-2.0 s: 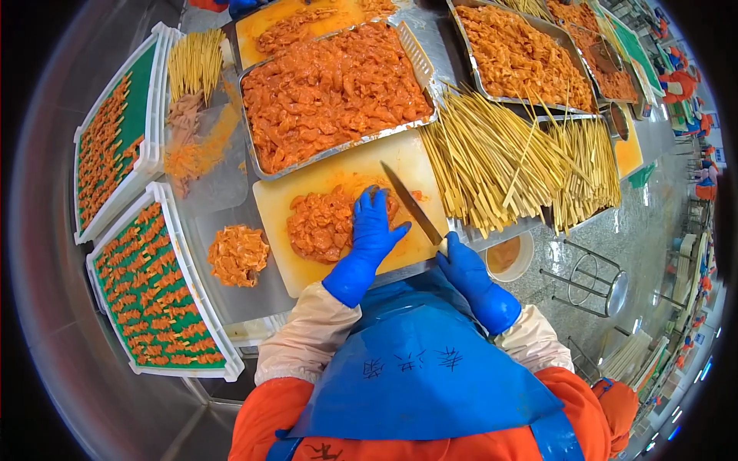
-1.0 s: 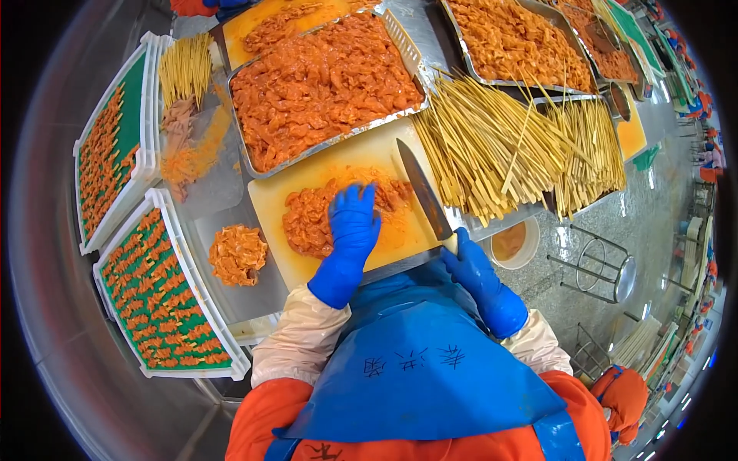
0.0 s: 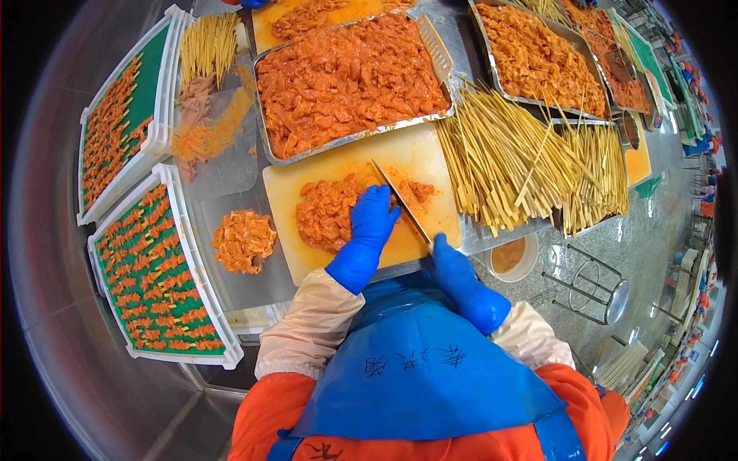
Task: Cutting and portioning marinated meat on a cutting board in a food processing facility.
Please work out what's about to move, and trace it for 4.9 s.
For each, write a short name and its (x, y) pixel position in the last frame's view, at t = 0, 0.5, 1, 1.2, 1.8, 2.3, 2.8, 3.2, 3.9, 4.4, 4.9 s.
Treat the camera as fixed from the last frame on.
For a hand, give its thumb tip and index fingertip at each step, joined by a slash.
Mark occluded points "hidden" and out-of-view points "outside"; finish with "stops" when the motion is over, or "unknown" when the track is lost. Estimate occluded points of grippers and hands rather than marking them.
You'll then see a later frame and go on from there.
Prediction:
kitchen knife with pale handle: (409, 213) (426, 217) (434, 211) (431, 212) (433, 210) (406, 191) (436, 206) (413, 202) (425, 219) (420, 226) (422, 225)
small portion of marinated meat: (404, 196) (405, 203) (395, 212) (402, 209) (409, 200) (416, 190) (412, 199) (421, 190) (423, 194) stops
left hand: (403, 210)/(395, 193) (391, 203)/(392, 191) (398, 228)/(391, 206) (407, 218)/(398, 202) (409, 196)/(400, 178) (413, 206)/(401, 189) (408, 197)/(407, 187) (419, 218)/(410, 200) (394, 232)/(389, 219) (382, 248)/(382, 236) (403, 229)/(396, 218)
right hand: (434, 253)/(443, 245) (446, 265)/(455, 252) (454, 258)/(461, 250) (451, 262)/(458, 252) (454, 257)/(463, 243) (438, 237)/(444, 229) (454, 254)/(462, 243) (440, 248)/(448, 239) (446, 270)/(453, 257) stops

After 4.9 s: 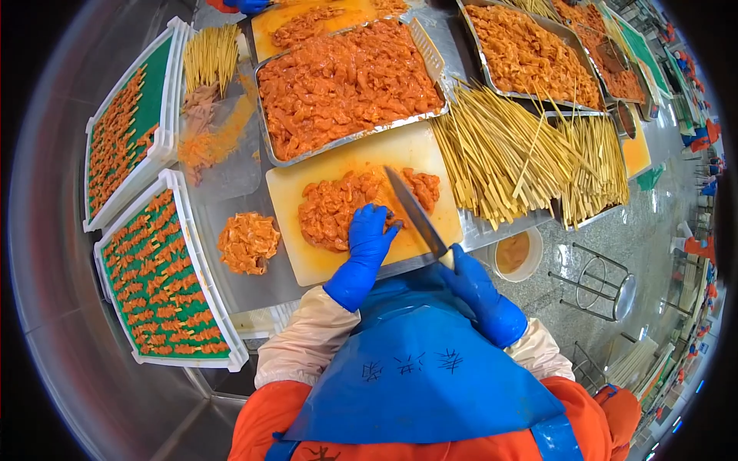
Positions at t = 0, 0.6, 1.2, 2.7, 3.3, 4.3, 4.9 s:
kitchen knife with pale handle: (422, 222) (410, 221) (399, 210) (473, 211) (484, 189) (459, 173) (462, 184)
small portion of marinated meat: (422, 191) (422, 191) (422, 191) (415, 165) (444, 187) hidden hidden
left hand: (403, 228)/(396, 217) (413, 232)/(401, 214) (400, 207)/(389, 199) (385, 156)/(388, 154) (440, 200)/(434, 165) (410, 133)/(397, 106) (397, 128)/(392, 111)
right hand: (446, 268)/(454, 257) (431, 263)/(446, 256) (421, 248)/(430, 243) (452, 266)/(457, 249) (480, 252)/(480, 233) (481, 227)/(476, 210) (482, 238)/(478, 223)

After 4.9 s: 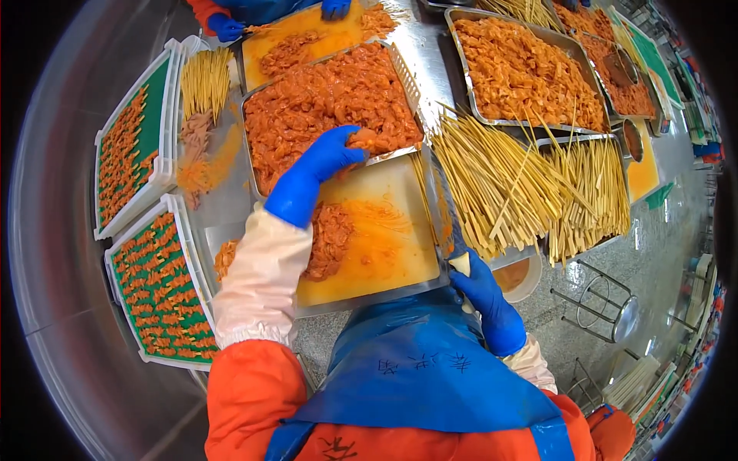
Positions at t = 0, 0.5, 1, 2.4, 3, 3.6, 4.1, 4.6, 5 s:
kitchen knife with pale handle: (443, 219) (436, 227) (414, 236) (396, 230) (417, 241) (399, 249) (418, 237) (406, 250) (408, 253)
handful of marinated meat: (367, 141) (395, 231) (401, 241) (403, 251) (383, 245) (386, 236) (399, 239) (400, 236) (403, 228)
left hand: (377, 164)/(376, 143) (403, 247)/(396, 213) (414, 248)/(407, 231) (407, 254)/(399, 239) (399, 261)/(391, 235) (395, 249)/(382, 228) (402, 253)/(397, 232) (405, 258)/(390, 237) (396, 246)/(384, 232)
right hand: (458, 275)/(458, 258) (450, 282)/(451, 264) (439, 281)/(446, 271) (427, 277)/(435, 267) (436, 290)/(447, 276) (425, 284)/(431, 276) (437, 282)/(447, 272) (435, 287)/(443, 284) (433, 289)/(441, 282)

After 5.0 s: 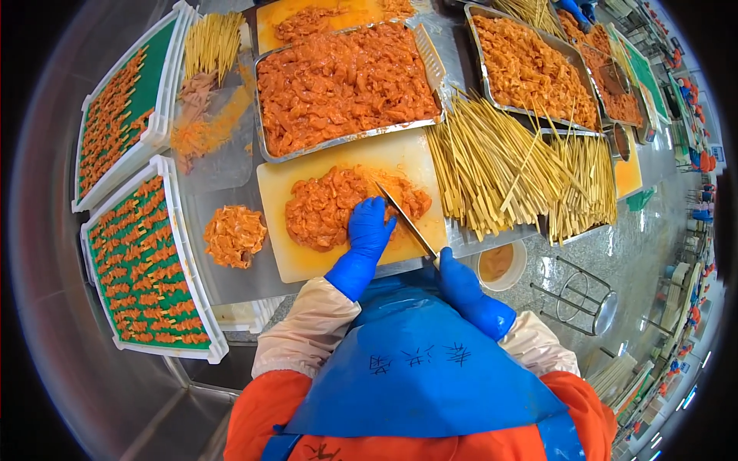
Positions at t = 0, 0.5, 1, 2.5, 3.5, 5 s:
kitchen knife with pale handle: (413, 227) (405, 222) (423, 213) (405, 232) (388, 208) (410, 213)
left hand: (401, 221)/(390, 206) (389, 222)/(381, 214) (402, 216)/(401, 206) (372, 212)/(371, 202) (390, 220)/(380, 203) (371, 221)/(375, 210)
right hand: (438, 264)/(445, 257) (434, 267)/(442, 257) (441, 261)/(448, 247) (434, 276)/(441, 262) (418, 254)/(428, 244) (433, 256)/(442, 247)

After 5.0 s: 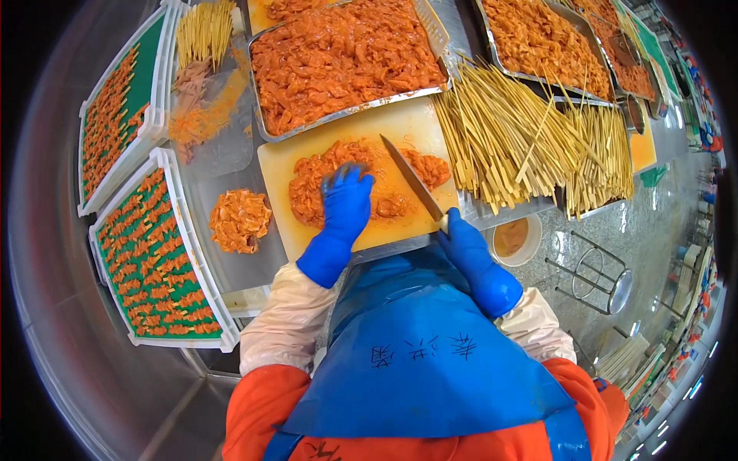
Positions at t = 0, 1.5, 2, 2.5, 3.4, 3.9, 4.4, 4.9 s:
kitchen knife with pale handle: (420, 189) (432, 204) (473, 172) (465, 168) (463, 171) (467, 182) (468, 178) (452, 178)
left hand: (379, 199)/(382, 187) (399, 184)/(397, 172) (389, 189)/(386, 177) (404, 137)/(404, 109) (420, 194)/(410, 165) (444, 100)/(445, 87) (268, 191)/(262, 179) (423, 190)/(416, 174)
right hand: (445, 233)/(454, 224) (452, 248)/(458, 236) (478, 231)/(481, 215) (478, 229)/(478, 214) (475, 229)/(477, 215) (478, 239)/(480, 223) (479, 233)/(479, 215) (471, 236)/(474, 217)

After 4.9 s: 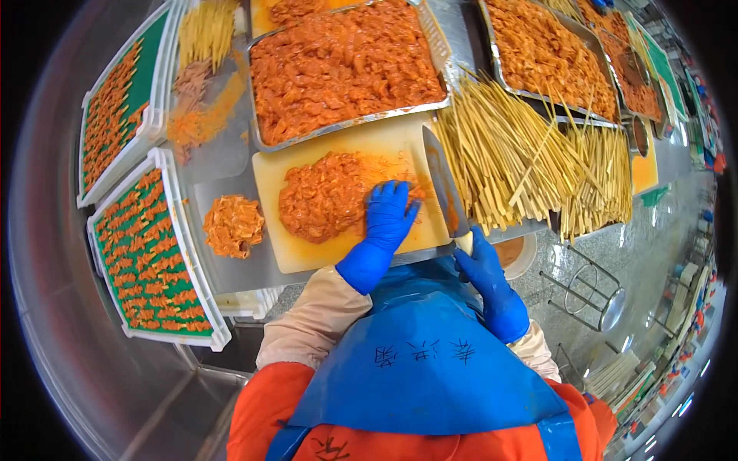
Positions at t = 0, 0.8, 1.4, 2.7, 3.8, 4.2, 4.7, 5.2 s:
kitchen knife with pale handle: (447, 194) (438, 204) (425, 203) (427, 204) (422, 203) (427, 209) (433, 206) (471, 184)
left hand: (418, 204)/(411, 188) (415, 206)/(404, 187) (410, 220)/(400, 194) (415, 221)/(406, 200) (407, 222)/(401, 205) (395, 220)/(387, 207) (382, 216)/(377, 198) (434, 215)/(441, 191)
right hand: (462, 253)/(467, 234) (458, 258)/(469, 244) (448, 249)/(457, 241) (445, 254)/(456, 241) (443, 251)/(453, 240) (446, 261)/(456, 250) (449, 259)/(461, 245) (471, 248)/(480, 235)

